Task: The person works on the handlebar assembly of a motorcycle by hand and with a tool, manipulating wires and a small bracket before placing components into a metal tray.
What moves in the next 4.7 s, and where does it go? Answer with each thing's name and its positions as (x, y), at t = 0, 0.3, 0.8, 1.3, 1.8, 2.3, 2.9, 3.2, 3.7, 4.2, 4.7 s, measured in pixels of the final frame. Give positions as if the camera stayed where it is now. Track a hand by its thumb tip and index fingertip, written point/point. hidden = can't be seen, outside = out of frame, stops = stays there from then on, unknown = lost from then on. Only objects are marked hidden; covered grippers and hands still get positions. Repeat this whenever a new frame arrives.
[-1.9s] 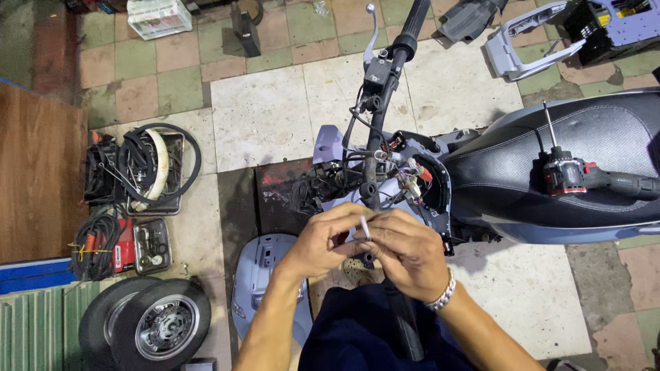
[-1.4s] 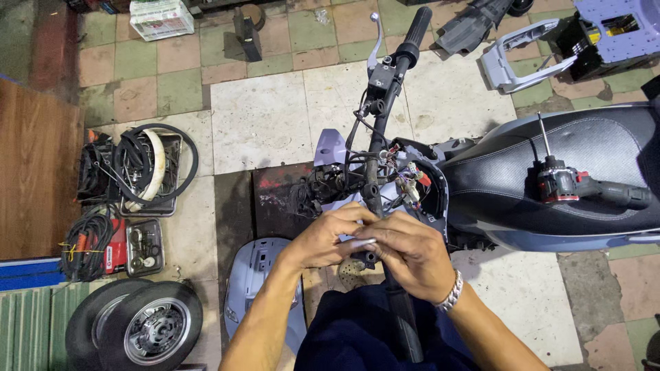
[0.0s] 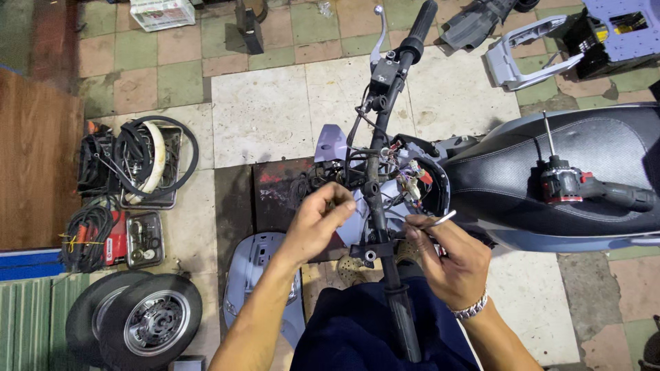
silver hex key: (437, 221) (409, 230) (398, 241) (400, 247) (395, 237) (388, 233) (379, 229) (393, 232) (377, 225) (391, 244) (401, 246)
left hand: (355, 204)/(354, 205) (413, 249)/(404, 220) (400, 231)/(429, 222) (415, 261)/(400, 256) (408, 251)/(426, 243) (406, 218)/(401, 226) (403, 244)/(391, 228) (399, 242)/(398, 225) (402, 247)/(391, 225) (390, 250)/(386, 230) (388, 239)/(387, 231)
right hand: (414, 230)/(413, 219) (406, 244)/(401, 231) (406, 247)/(399, 229) (405, 260)/(406, 249) (408, 244)/(396, 227) (388, 242)/(400, 242) (392, 240)/(400, 228) (393, 243)/(397, 230) (390, 240)/(396, 226) (393, 242)/(396, 228) (396, 239)/(394, 226)

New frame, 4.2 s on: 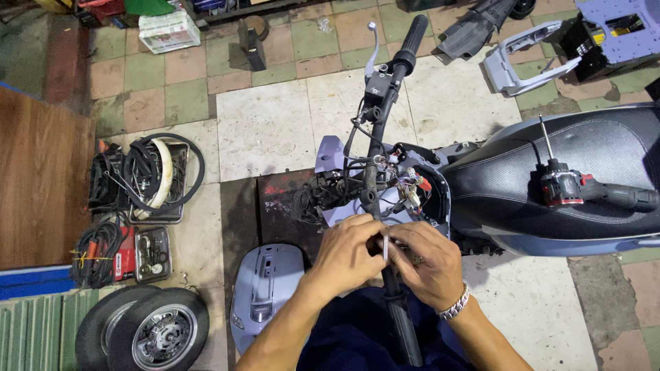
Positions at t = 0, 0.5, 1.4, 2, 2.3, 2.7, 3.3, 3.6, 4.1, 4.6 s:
silver hex key: (386, 248) (395, 250) (402, 234) (422, 217) (417, 219) (408, 227) (400, 231) (445, 220) (406, 238) (409, 249)
small black clamp piece: hidden hidden hidden hidden hidden hidden hidden (364, 256) (364, 261) (369, 273)
left hand: (385, 255)/(381, 235) (383, 244)/(382, 236) (357, 243)/(368, 255) (371, 244)/(383, 251) (371, 241)/(382, 250) (372, 241)/(383, 243) (362, 232)/(379, 251) (366, 238)/(374, 241) (365, 247)/(372, 248) (360, 273)/(358, 272)
right hand: (388, 246)/(390, 233) (390, 243)/(388, 231) (393, 239)/(397, 228) (408, 219)/(408, 211) (403, 222)/(405, 213) (389, 233)/(391, 223) (396, 232)/(390, 211) (420, 221)/(417, 209) (395, 245)/(391, 232) (398, 251)/(392, 227)

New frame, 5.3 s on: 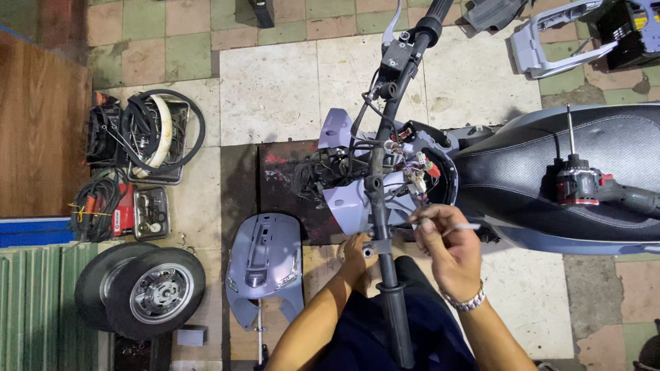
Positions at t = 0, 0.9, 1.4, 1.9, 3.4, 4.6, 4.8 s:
silver hex key: (457, 228) (279, 237) (289, 153) (314, 61) outside hidden hidden
small black clamp piece: hidden (277, 251) (262, 184) hidden hidden hidden hidden
left hand: (378, 252)/(375, 244) (279, 231)/(290, 239) (263, 172)/(260, 190) (243, 74)/(245, 73) outside outside outside
right hand: (425, 224)/(423, 218) (264, 262)/(276, 237) (277, 163)/(282, 173) (303, 59)/(305, 79) outside outside outside

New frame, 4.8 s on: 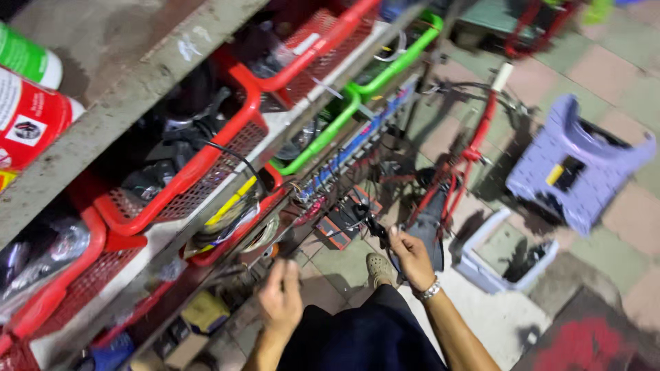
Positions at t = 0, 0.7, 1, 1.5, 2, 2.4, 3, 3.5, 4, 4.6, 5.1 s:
brake lever with black bracket: (379, 232) outside outside outside outside outside outside outside outside outside outside
left hand: (296, 263)/(299, 270) outside outside outside outside outside outside outside outside outside outside
right hand: (388, 234)/(383, 246) outside outside outside outside outside outside outside outside outside outside

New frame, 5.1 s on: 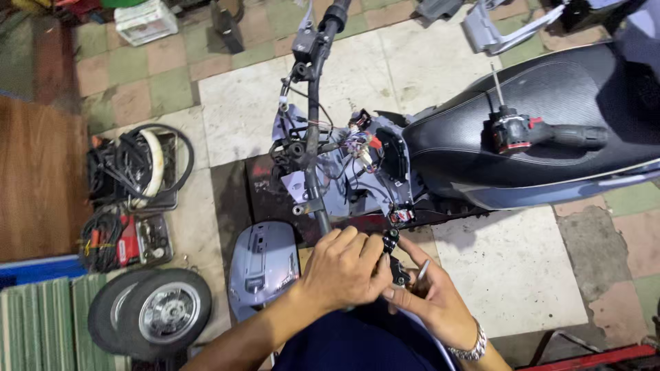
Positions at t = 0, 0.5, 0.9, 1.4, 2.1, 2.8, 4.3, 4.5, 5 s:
silver hex key: (422, 271) (425, 255) (425, 250) (427, 248) (429, 245) (430, 244) (429, 247) stops
brake lever with black bracket: (397, 270) (400, 259) (401, 254) (405, 249) (405, 248) (406, 245) (408, 253) (404, 252) (401, 254)
left hand: (387, 256)/(372, 253) (392, 245)/(376, 242) (393, 237)/(376, 240) (395, 240)/(376, 234) (394, 231)/(378, 233) (394, 229)/(380, 227) (404, 219)/(387, 211) (393, 224)/(383, 213) (401, 219)/(383, 216)
right hand: (389, 295)/(397, 240) (396, 283)/(394, 230) (399, 277)/(394, 225) (401, 274)/(398, 222) (399, 271)/(395, 218) (401, 271)/(400, 222) (398, 271)/(401, 217) (395, 272)/(397, 220) (395, 274)/(396, 223)

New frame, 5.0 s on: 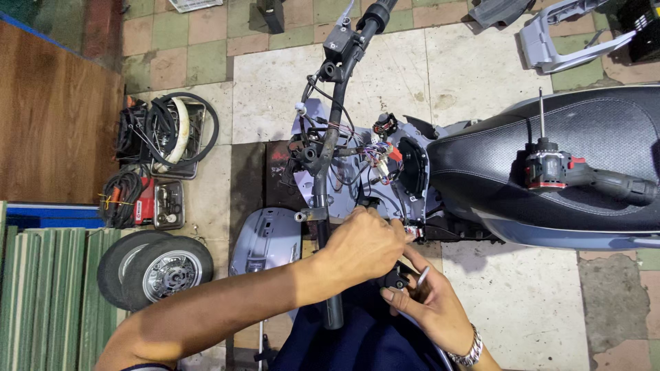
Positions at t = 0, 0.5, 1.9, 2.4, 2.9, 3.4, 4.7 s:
silver hex key: (423, 277) (424, 286) outside outside outside (457, 268) (443, 243)
brake lever with black bracket: (396, 278) (398, 283) outside outside outside (459, 260) (443, 237)
left hand: (403, 242)/(384, 236) (417, 254)/(389, 237) outside outside outside/(534, 354) (478, 261)/(479, 250) (450, 225)/(440, 227)
right hand: (386, 297)/(398, 244) (385, 301)/(402, 253) outside outside outside/(514, 358) (451, 256)/(464, 259) (440, 235)/(454, 241)

